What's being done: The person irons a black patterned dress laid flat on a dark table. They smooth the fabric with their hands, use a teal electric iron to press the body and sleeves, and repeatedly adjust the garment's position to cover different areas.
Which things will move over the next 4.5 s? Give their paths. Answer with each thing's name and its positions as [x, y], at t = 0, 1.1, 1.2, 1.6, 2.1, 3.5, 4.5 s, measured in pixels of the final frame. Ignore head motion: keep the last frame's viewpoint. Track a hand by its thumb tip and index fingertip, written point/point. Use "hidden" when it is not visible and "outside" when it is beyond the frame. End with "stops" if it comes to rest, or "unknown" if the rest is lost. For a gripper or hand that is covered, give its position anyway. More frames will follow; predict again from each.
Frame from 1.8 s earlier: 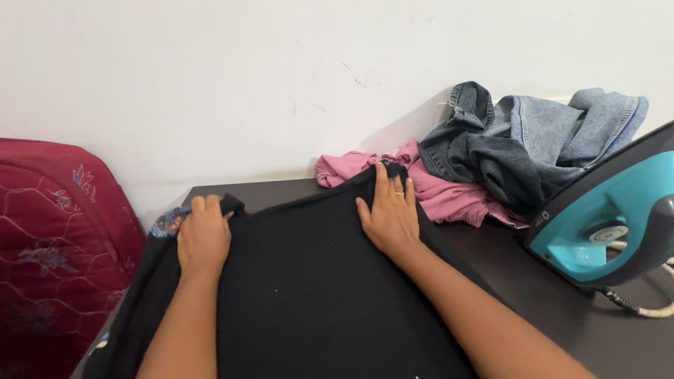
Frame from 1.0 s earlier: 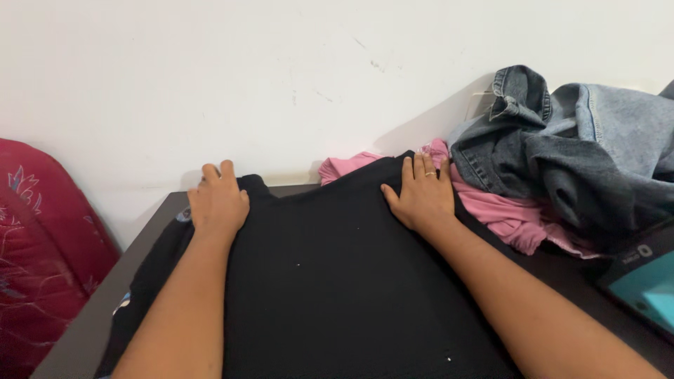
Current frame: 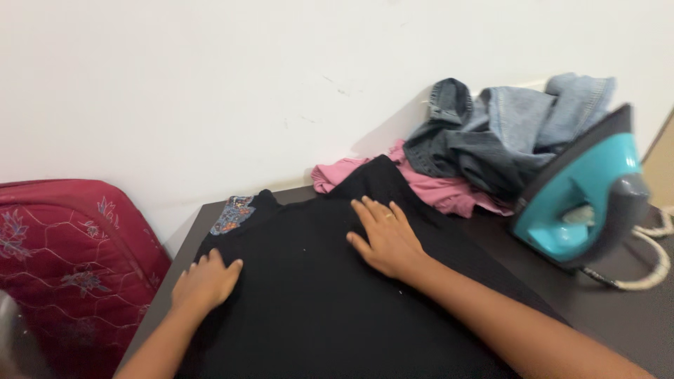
black patterned dress: [332, 279] [353, 331] [350, 332] [346, 340] [331, 330] [332, 319] [353, 333]
left hand: [235, 263]/[211, 256] outside/[265, 350] outside/[262, 348] [262, 310]/[220, 293] [228, 324]/[201, 307] [248, 299]/[219, 278] [229, 320]/[205, 302]
right hand: [352, 238]/[358, 203] [459, 293]/[480, 259] [456, 298]/[479, 262] [370, 282]/[396, 242] [403, 251]/[409, 223] [430, 274]/[426, 254] [475, 244]/[482, 206]

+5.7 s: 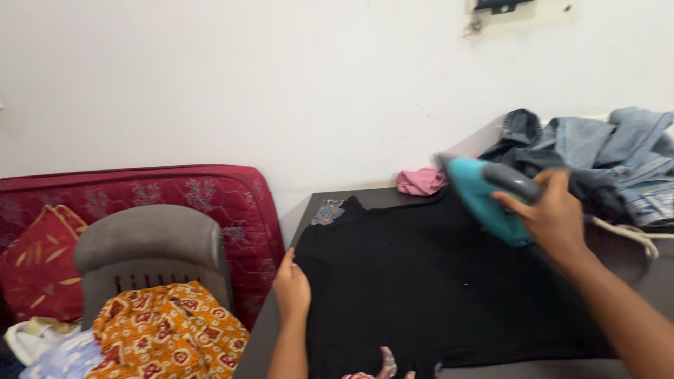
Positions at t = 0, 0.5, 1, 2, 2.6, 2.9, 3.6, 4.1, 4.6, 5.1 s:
teal electric iron: [497, 200] [355, 261] [346, 245] [346, 237] [345, 227] [342, 230] [344, 232] [346, 228] [380, 228] [450, 215]
left hand: [290, 264]/[289, 250] [276, 261]/[267, 253] [279, 267]/[271, 253] [307, 272]/[294, 263] stops
right hand: [499, 197]/[544, 181] [334, 264]/[342, 228] [327, 244]/[348, 218] [329, 233]/[344, 205] [321, 220]/[344, 199] [324, 226]/[340, 202] [327, 229]/[342, 203] [325, 224]/[345, 201] [354, 220]/[375, 199] [424, 195]/[450, 181]

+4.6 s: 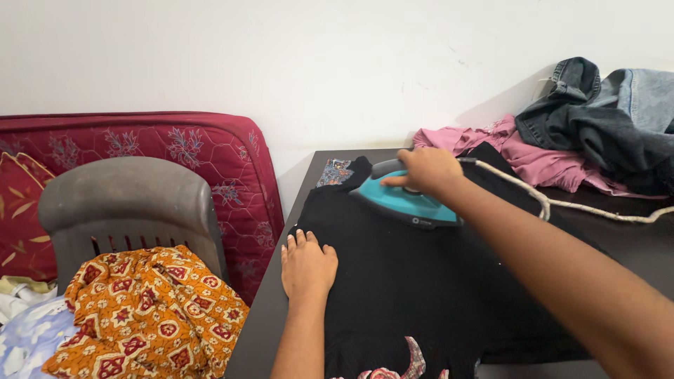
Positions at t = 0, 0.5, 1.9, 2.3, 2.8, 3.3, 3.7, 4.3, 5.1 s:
teal electric iron: [409, 198] [485, 187] [381, 236] [381, 254] [370, 230] [359, 235] [384, 251] [396, 300] [383, 297]
left hand: [323, 246]/[305, 232] [323, 247]/[304, 232] [280, 241]/[273, 226] [265, 240]/[262, 227] [256, 242]/[260, 228] [254, 242]/[259, 228] [258, 236]/[270, 223] [262, 232]/[277, 220] [264, 231]/[282, 218]
right hand: [382, 187]/[407, 164] [460, 163]/[492, 148] [358, 231]/[382, 198] [372, 251]/[375, 209] [343, 224]/[367, 193] [339, 230]/[355, 194] [369, 250]/[377, 211] [388, 293]/[386, 245] [370, 299]/[379, 248]

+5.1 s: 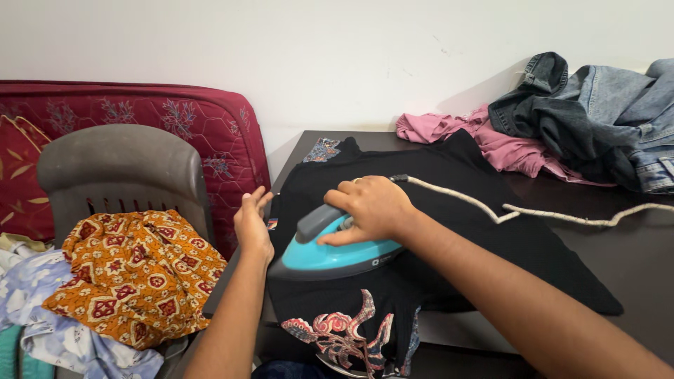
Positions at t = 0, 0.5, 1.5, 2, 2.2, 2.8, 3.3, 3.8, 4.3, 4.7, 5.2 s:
teal electric iron: [337, 246] [354, 217] [415, 231] [402, 210] [396, 215] [385, 206] [381, 191] [415, 185] [514, 186] [485, 192] [445, 200]
left hand: [246, 197]/[264, 187] [244, 195]/[254, 184] [317, 214]/[306, 195] [318, 212]/[307, 194] unknown
right hand: [326, 248]/[337, 208] [328, 208]/[357, 184] [410, 227]/[413, 190] [390, 203]/[405, 173] [389, 208]/[400, 176] [375, 199]/[387, 167] [365, 182]/[392, 158] [395, 159]/[422, 148] [491, 157]/[529, 147] [464, 177]/[498, 157] [421, 184]/[456, 166]

